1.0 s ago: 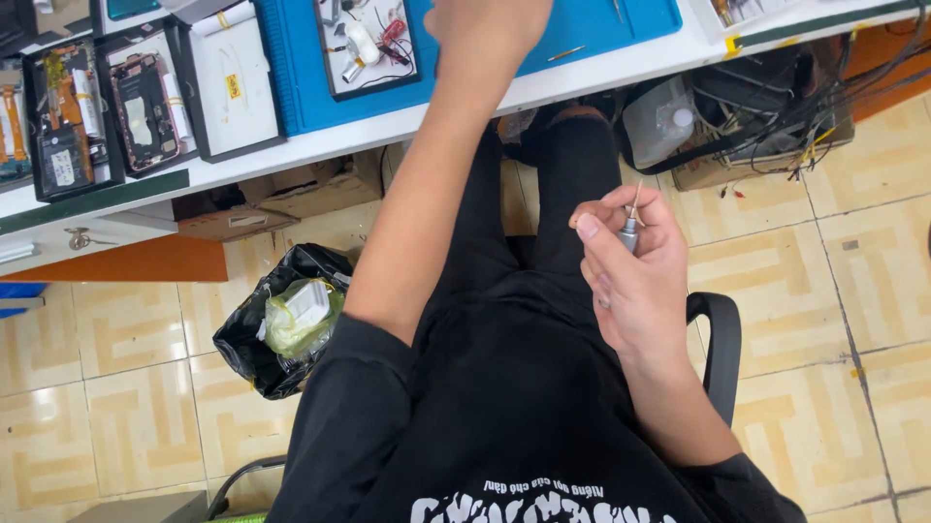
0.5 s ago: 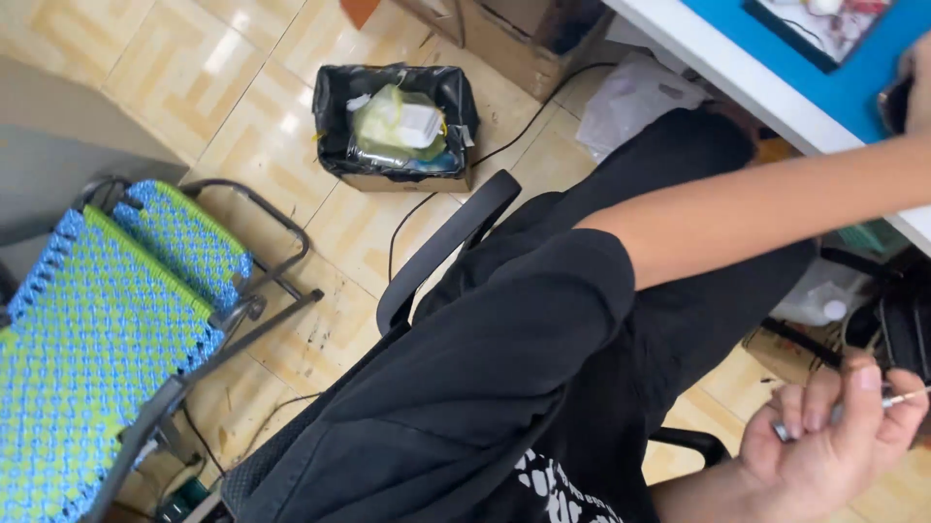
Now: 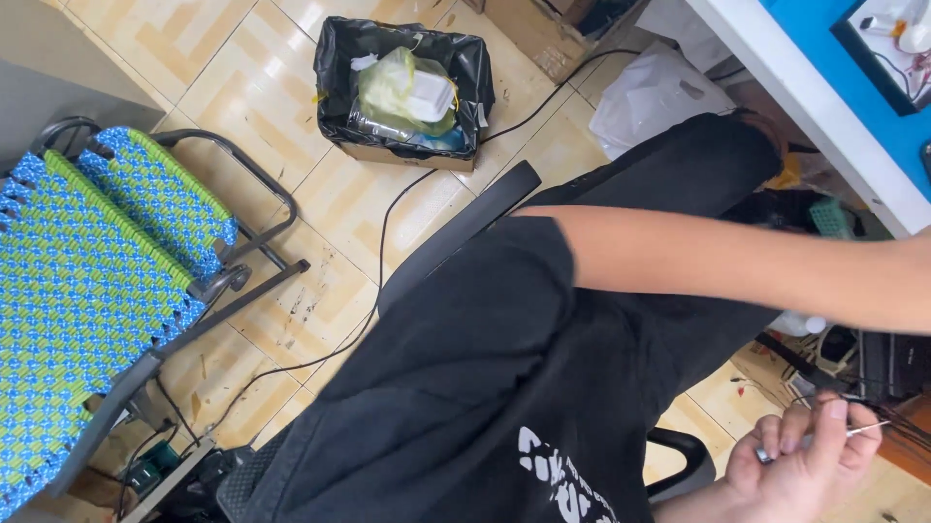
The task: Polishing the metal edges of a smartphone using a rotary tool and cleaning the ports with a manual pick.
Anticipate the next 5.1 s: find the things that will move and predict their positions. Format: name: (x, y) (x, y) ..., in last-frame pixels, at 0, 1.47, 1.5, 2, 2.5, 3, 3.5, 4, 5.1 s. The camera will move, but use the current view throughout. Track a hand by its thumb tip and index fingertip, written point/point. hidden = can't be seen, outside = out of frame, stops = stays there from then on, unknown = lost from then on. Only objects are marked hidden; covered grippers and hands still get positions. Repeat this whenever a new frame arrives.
black smartphone with gold edges: (927, 157) (927, 157) (927, 157) (927, 157) (927, 157) (927, 157) outside outside outside
silver-handled metal pick: (807, 442) (668, 328) (666, 328) (699, 305) outside outside outside stops
cardboard trash box with black liner: (404, 94) (404, 94) (404, 94) (434, 74) (443, 15) outside outside outside hidden
left hand: (907, 356)/(884, 338) (447, 69)/(427, 67) (446, 67)/(423, 64) (435, 125)/(427, 139) (443, 40)/(422, 48) (590, 98)/(542, 119) outside outside outside
right hand: (830, 397)/(841, 411) (678, 311)/(668, 291) (678, 311)/(670, 290) (690, 307)/(682, 272) outside outside outside outside outside

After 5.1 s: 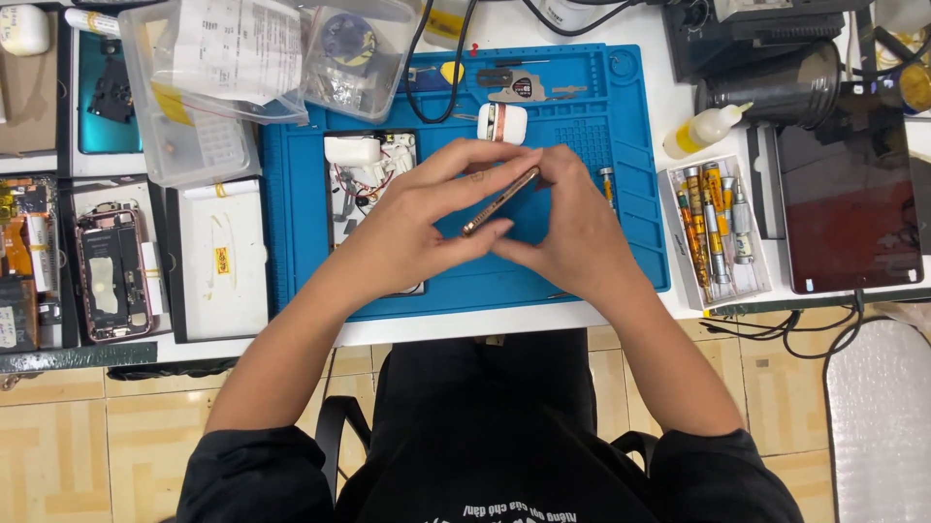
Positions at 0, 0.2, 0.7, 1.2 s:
black smartphone with gold edges: (502, 200) (495, 209) (525, 213) (426, 153)
left hand: (509, 229)/(535, 162) (509, 228)/(539, 184) (524, 227)/(541, 198) (392, 121)/(376, 103)
right hand: (492, 234)/(520, 169) (506, 235)/(527, 199) (521, 234)/(532, 191) (693, 235)/(694, 220)

